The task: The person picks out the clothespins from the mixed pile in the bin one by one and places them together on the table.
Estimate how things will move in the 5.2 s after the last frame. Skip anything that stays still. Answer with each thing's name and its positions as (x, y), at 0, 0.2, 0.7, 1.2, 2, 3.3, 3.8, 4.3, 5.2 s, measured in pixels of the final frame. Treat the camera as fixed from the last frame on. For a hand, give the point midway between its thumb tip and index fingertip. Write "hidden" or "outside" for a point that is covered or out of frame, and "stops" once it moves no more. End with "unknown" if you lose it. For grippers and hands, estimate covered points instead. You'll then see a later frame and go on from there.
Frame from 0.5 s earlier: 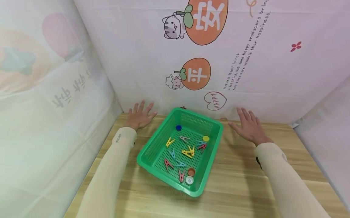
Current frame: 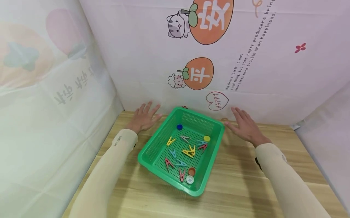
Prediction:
right hand: (232, 115) (229, 115) (222, 116) (217, 118) (205, 126) (184, 145) (176, 148) (175, 150) (175, 153)

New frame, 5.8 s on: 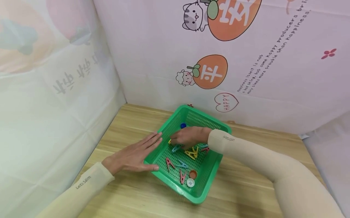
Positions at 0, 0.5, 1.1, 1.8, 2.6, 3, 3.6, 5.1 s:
light blue clothespin: (176, 148) (184, 142) (198, 135) (224, 133) (247, 147) (249, 151) (248, 154) (246, 156)
right hand: (181, 147) (191, 143) (205, 139) (232, 138) (251, 151) (254, 156) (252, 158) (250, 159)

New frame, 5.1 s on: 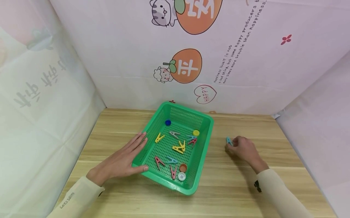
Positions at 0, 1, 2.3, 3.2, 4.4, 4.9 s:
right hand: (233, 144) (216, 129) (178, 125) (166, 132) (165, 138) (166, 141)

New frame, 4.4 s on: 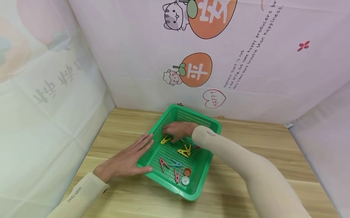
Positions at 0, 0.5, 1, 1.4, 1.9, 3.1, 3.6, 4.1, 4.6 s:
yellow clothespin: (166, 140) (165, 142) (171, 135) (178, 130) (191, 126) (224, 126) (240, 133) (248, 142) (249, 146)
right hand: (171, 141) (172, 143) (178, 137) (185, 132) (198, 129) (231, 131) (245, 138) (253, 147) (254, 151)

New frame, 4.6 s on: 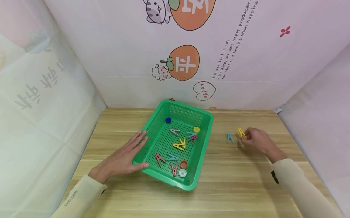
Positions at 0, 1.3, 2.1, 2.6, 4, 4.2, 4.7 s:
right hand: (246, 138) (244, 142) (237, 127) (220, 120) (181, 125) (178, 127) (181, 133)

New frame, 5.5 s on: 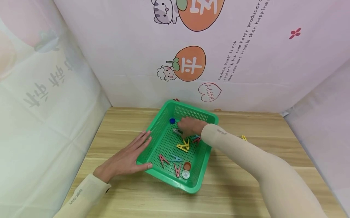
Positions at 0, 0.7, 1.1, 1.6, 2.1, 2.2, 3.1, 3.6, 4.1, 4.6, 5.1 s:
gray clothespin: (177, 131) (184, 119) (196, 119) (214, 118) (237, 121) (241, 123) (257, 137) (256, 140) stops
right hand: (187, 136) (192, 123) (203, 123) (221, 123) (242, 127) (246, 128) (262, 142) (261, 146) (259, 145) (261, 144) (251, 131)

